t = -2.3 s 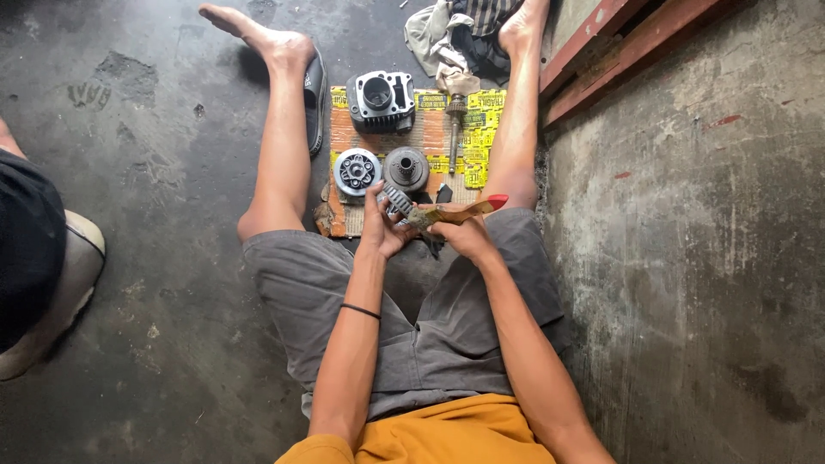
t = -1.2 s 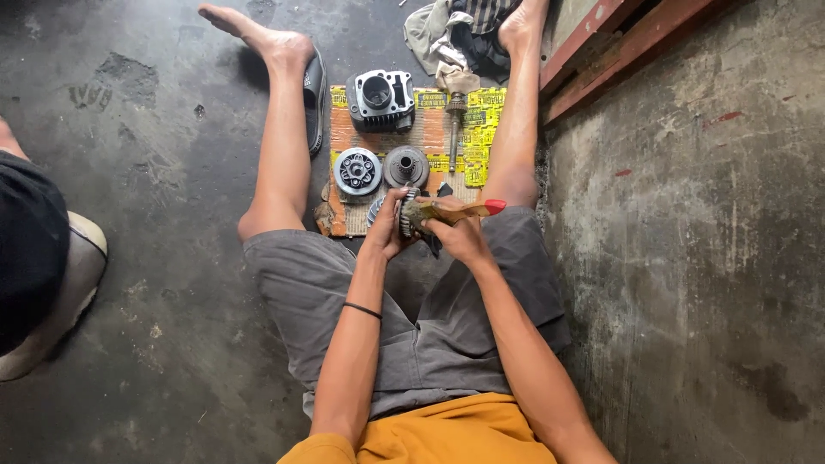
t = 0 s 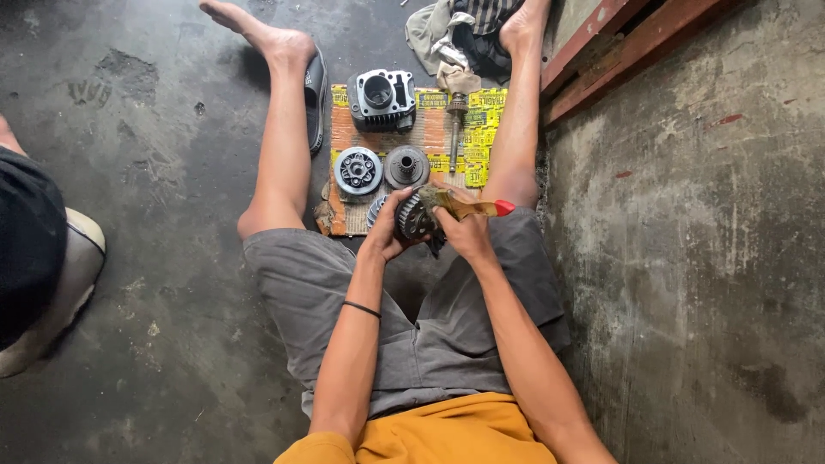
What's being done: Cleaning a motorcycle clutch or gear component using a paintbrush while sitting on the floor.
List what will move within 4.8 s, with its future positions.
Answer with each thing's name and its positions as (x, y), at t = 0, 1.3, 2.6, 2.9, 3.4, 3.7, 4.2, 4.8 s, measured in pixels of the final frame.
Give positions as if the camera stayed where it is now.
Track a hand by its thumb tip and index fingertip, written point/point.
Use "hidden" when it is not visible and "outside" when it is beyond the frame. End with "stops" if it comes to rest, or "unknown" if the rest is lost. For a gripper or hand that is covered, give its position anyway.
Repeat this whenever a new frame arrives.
wooden paintbrush with red tip: (467, 205) (476, 202) (477, 205) (474, 203) (475, 205) (480, 201) stops
right hand: (437, 208)/(434, 181) (436, 202)/(438, 180) (428, 203)/(440, 194) (434, 205)/(441, 189) (434, 205)/(444, 191) (429, 208)/(453, 184) stops

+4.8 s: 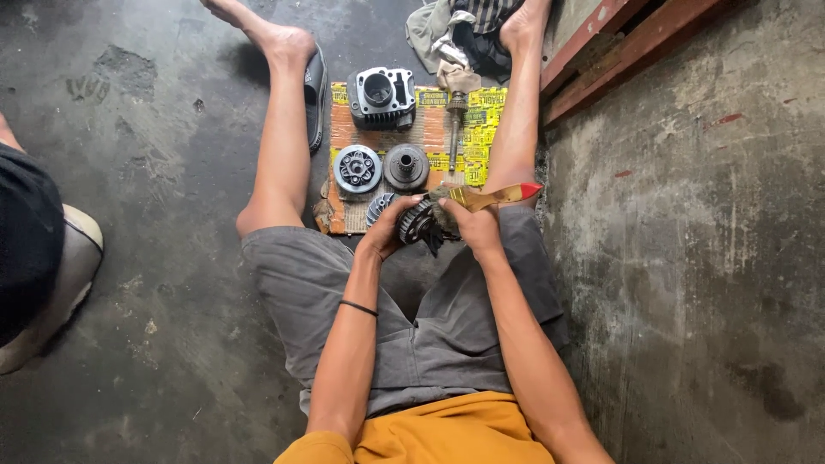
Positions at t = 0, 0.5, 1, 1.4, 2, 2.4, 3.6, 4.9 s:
gray toothed clutch hub: (416, 222) (415, 221) (413, 220) (414, 217) (416, 221) (405, 214) (400, 208) (410, 211)
wooden paintbrush with red tip: (485, 198) (480, 201) (480, 202) (483, 203) (492, 201) (478, 202) (448, 212) (463, 208)
left hand: (413, 199)/(425, 200) (415, 193)/(426, 200) (408, 191)/(424, 199) (405, 187)/(424, 193) (402, 185)/(426, 198) (388, 177)/(410, 186) (373, 177)/(408, 177) (386, 178)/(416, 182)
right hand: (435, 206)/(458, 185) (428, 208)/(452, 183) (428, 209)/(453, 182) (428, 205)/(457, 181) (438, 193)/(465, 173) (431, 205)/(456, 181) (418, 215)/(417, 199) (410, 213)/(426, 201)

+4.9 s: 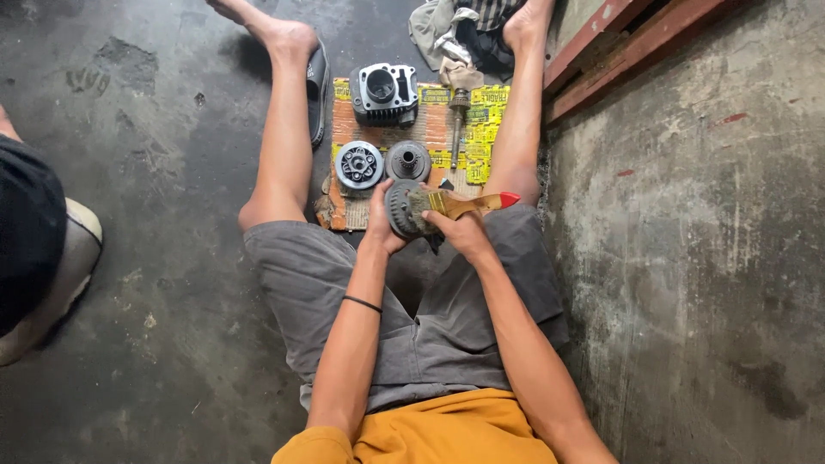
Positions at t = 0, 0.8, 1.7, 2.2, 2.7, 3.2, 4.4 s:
right hand: (410, 210)/(426, 199) (422, 212)/(440, 203) (423, 208)/(437, 209) (424, 223)/(438, 219) (432, 225)/(443, 216) (446, 218)/(462, 198) (439, 216)/(458, 194)

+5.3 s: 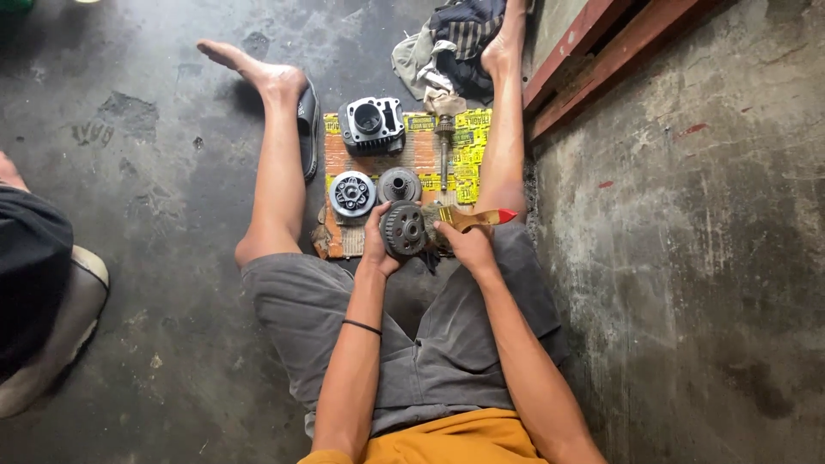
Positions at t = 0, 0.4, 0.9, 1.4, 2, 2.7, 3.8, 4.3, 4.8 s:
wooden paintbrush with red tip: (469, 219) (452, 216) (448, 227) (461, 217) (457, 218) (461, 219) (455, 225) (466, 215) (466, 213)
right hand: (437, 229)/(460, 209) (426, 227)/(439, 211) (430, 232)/(435, 214) (441, 224)/(449, 216) (440, 226)/(441, 221) (443, 229)/(448, 223) (431, 240)/(437, 228) (443, 223)/(460, 206) (442, 215)/(451, 211)

